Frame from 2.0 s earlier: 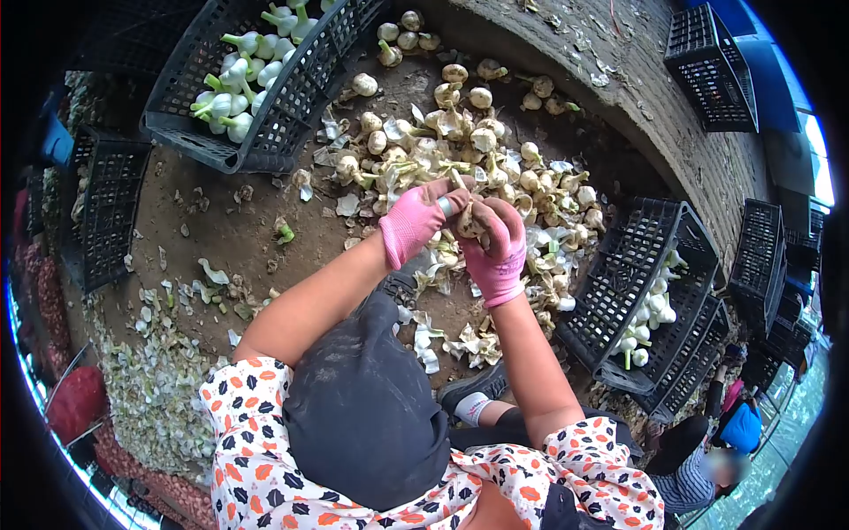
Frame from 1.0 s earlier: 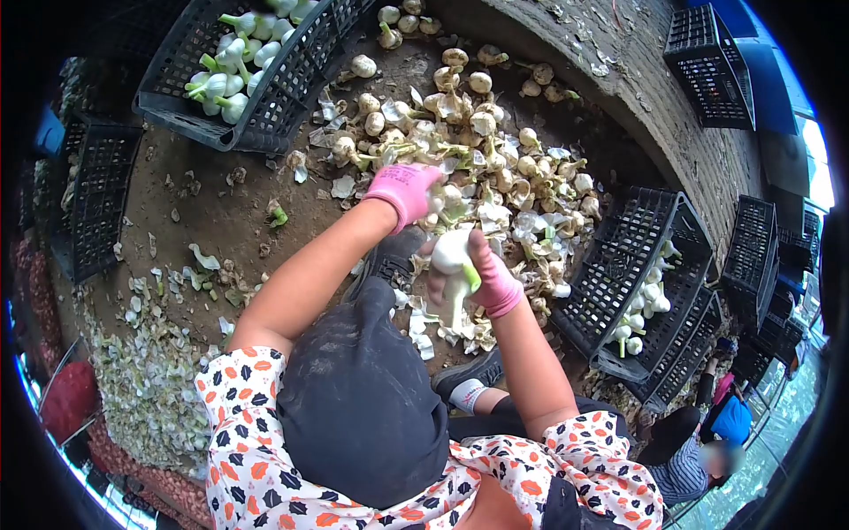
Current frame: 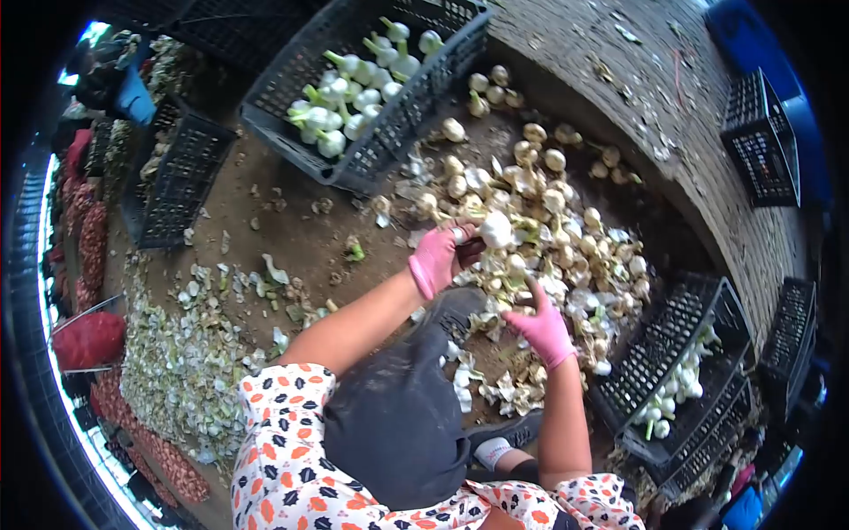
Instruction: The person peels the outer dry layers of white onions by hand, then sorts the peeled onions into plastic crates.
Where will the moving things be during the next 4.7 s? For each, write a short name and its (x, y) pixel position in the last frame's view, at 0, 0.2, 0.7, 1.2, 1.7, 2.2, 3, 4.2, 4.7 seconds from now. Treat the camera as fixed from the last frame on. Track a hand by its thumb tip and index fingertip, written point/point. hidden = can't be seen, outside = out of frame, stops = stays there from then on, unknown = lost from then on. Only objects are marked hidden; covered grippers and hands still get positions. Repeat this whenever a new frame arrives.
white onion with short stem: (496, 229) (517, 269) (716, 381) hidden hidden hidden hidden hidden hidden
white onion with green stem: hidden hidden hidden hidden (520, 253) (505, 259) (511, 302) (564, 264) hidden
left hand: (471, 227)/(478, 221) (497, 264)/(504, 258) (428, 218)/(440, 199) (486, 251)/(499, 224) (493, 237)/(506, 228) (488, 249)/(499, 228) (464, 257)/(467, 245) (506, 286)/(515, 271) (494, 261)/(503, 236)
right hand: (508, 317)/(531, 277) (519, 283)/(538, 253) (714, 375)/(720, 372) (529, 262)/(503, 263) (499, 262)/(523, 241) (495, 270)/(520, 246) (528, 264)/(505, 250) (565, 239)/(559, 234) (560, 189)/(580, 179)

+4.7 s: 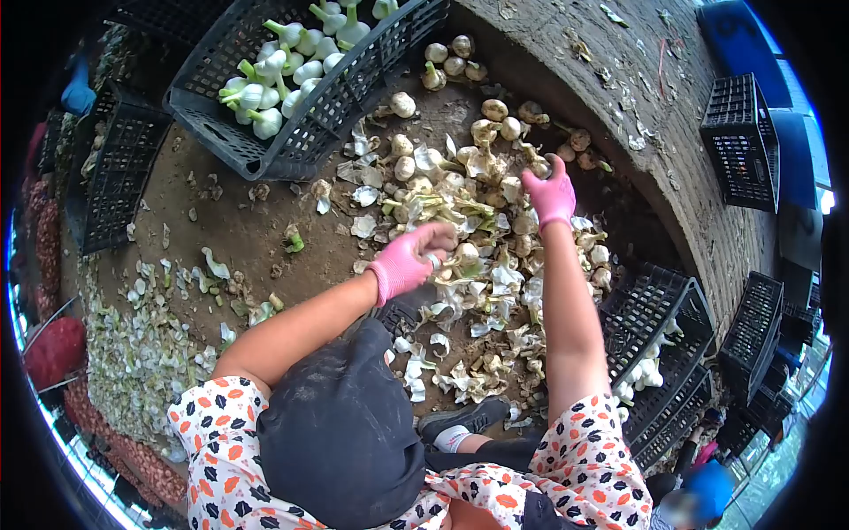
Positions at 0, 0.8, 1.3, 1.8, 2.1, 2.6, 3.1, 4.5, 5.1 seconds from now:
white onion with green stem: hidden hidden (456, 296) (467, 306) (431, 336) (466, 300) (467, 303) (472, 296) (470, 325)
white onion with dry skin: (541, 167) (465, 256) (471, 261) (458, 272) (421, 302) (461, 257) (460, 255) (454, 249) (483, 295)
left hand: (444, 256)/(454, 228) (427, 211)/(452, 207) (442, 243)/(459, 220) (430, 274)/(447, 267) (411, 234)/(429, 207) (442, 261)/(445, 250) (432, 286)/(448, 282) (420, 244)/(422, 241) (449, 317)/(460, 297)
right hand: (521, 174)/(543, 163) (454, 267)/(473, 244) (455, 284)/(482, 247) (479, 269)/(446, 276) (439, 305)/(411, 309) (478, 268)/(462, 270) (474, 267)/(467, 277) (449, 282)/(497, 236) (485, 289)/(487, 265)

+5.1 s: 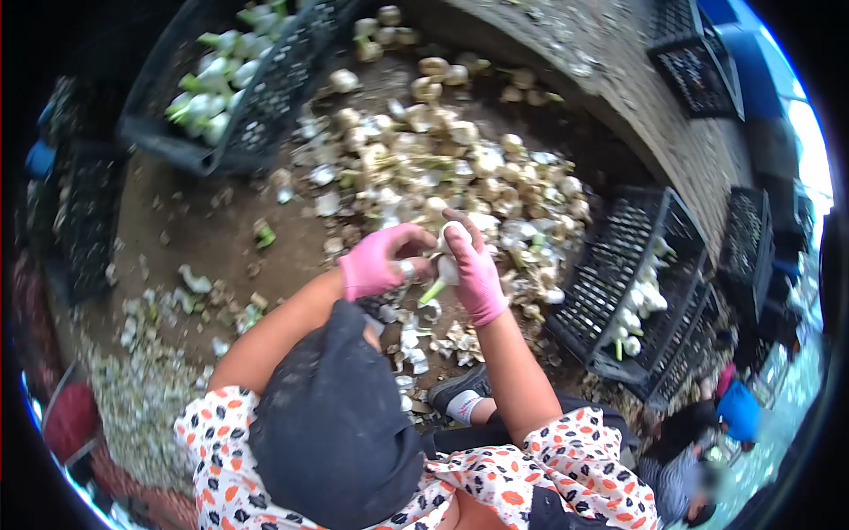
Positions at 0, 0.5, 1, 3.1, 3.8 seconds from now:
left hand: (424, 266)/(431, 243) (387, 248)/(418, 220) (335, 221)/(349, 211) (307, 325)/(308, 322) (425, 202)/(423, 168)
right hand: (453, 228)/(452, 208) (670, 238)/(694, 231) (452, 240)/(457, 218) (460, 261)/(461, 250) (475, 183)/(468, 156)

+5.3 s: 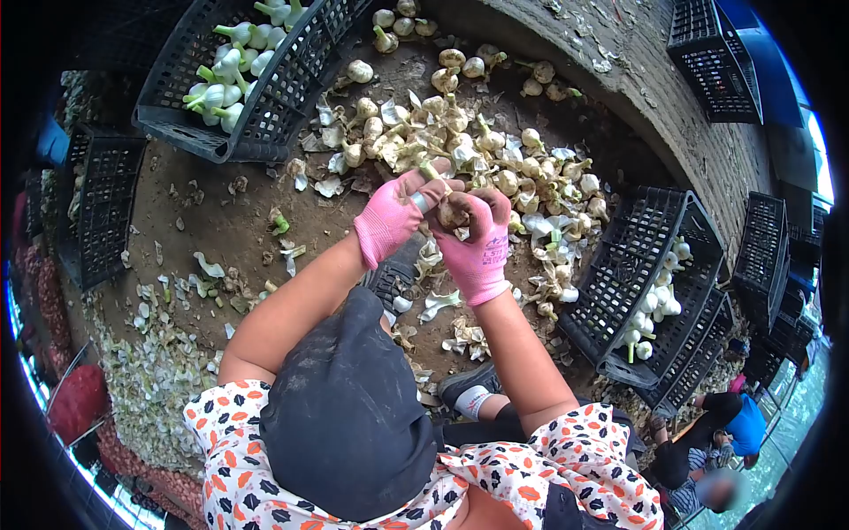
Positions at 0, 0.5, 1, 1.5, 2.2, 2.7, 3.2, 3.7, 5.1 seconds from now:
white onion with long stem: (454, 212) (452, 209) (468, 199) (454, 235) (450, 220) (437, 198) (422, 200) (417, 192) (683, 257)
left hand: (441, 187)/(450, 167) (435, 196)/(443, 173) (429, 215)/(439, 195) (425, 223)/(440, 221) (447, 250)/(455, 217) (424, 203)/(424, 195) (423, 228)/(419, 213) (374, 188)/(379, 180) (414, 282)/(427, 263)
right hand: (436, 225)/(457, 200) (437, 224)/(451, 199) (480, 190)/(457, 189) (466, 195)/(439, 190) (465, 201)/(458, 189) (474, 207)/(461, 199) (445, 206)/(443, 217) (481, 216)/(482, 221) (691, 252)/(689, 244)

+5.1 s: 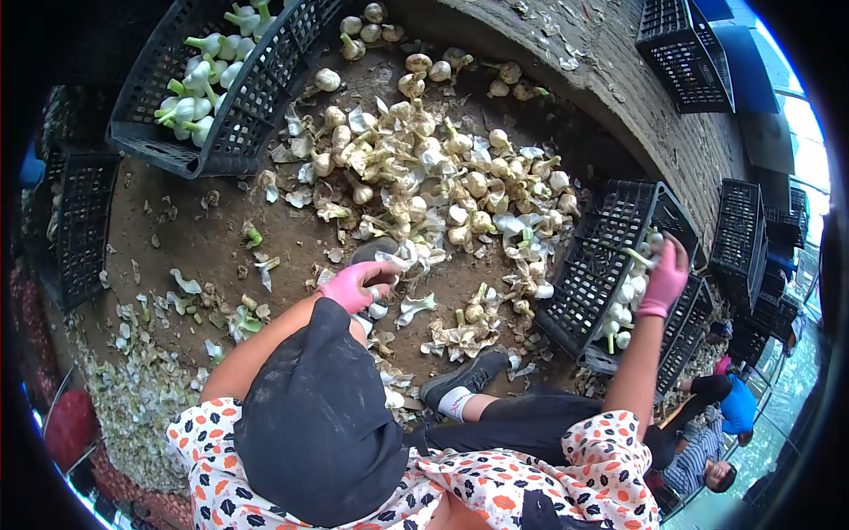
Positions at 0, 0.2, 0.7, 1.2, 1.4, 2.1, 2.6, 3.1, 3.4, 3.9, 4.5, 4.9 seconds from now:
white onion with dry skin: hidden hidden (559, 180) (543, 160) (553, 187) (538, 491) (550, 519) (582, 471) (587, 499) (569, 429) (536, 492) (531, 484)
left hand: (388, 288)/(399, 268) (384, 289)/(398, 273) (385, 295)/(403, 277) (382, 295)/(402, 278) (387, 279)/(402, 258) (507, 491)/(542, 485) (567, 527)/(586, 492) (585, 420)/(635, 361) (568, 524)/(611, 510) (528, 475)/(557, 481) (504, 413)/(534, 381) (458, 391)/(460, 337)
right hand: (664, 241)/(662, 233) (660, 254)/(669, 240) (556, 203)/(569, 183) (546, 169)/(545, 151) (554, 192)/(554, 171) (582, 517)/(540, 480) outside (537, 515)/outside (553, 487)/(619, 503) (635, 366)/(582, 336) (590, 497)/(523, 490) (512, 454)/(548, 513)

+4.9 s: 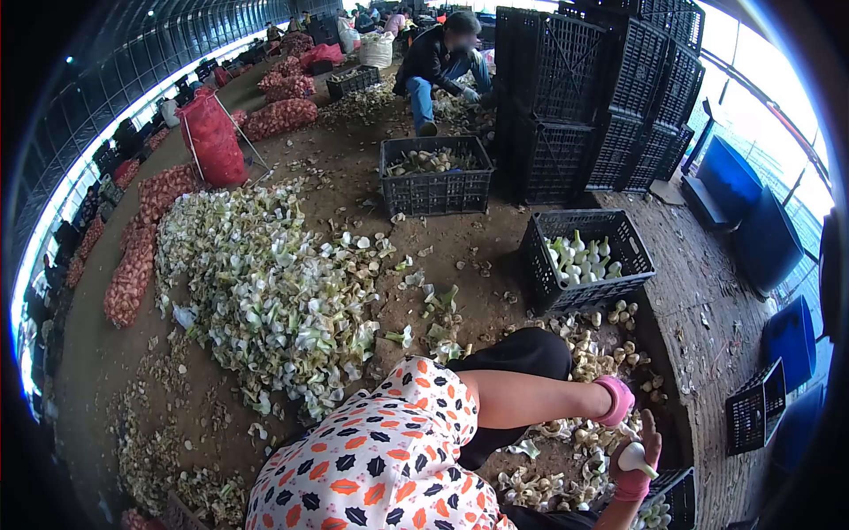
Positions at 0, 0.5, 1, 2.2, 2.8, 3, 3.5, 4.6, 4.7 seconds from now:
white onion with dry skin: (633, 457) (647, 434) (648, 420) (667, 428) (657, 440) (662, 437) (677, 509) (644, 423) (645, 420)
left hand: (609, 424)/(622, 407) (618, 440)/(655, 411) (637, 416)/(652, 409) (655, 423)/(658, 421) (648, 433)/(655, 431) (642, 430)/(660, 420) (613, 405)/(622, 393) (653, 387)/(670, 381) (662, 383)/(672, 369)
right hand: (626, 447)/(659, 429) (663, 429)/(660, 416) (661, 429)/(665, 415) (676, 439)/(679, 426) (668, 437)/(673, 421) (679, 445)/(681, 429) (696, 498)/(702, 488) (666, 408)/(659, 395) (665, 404)/(665, 390)

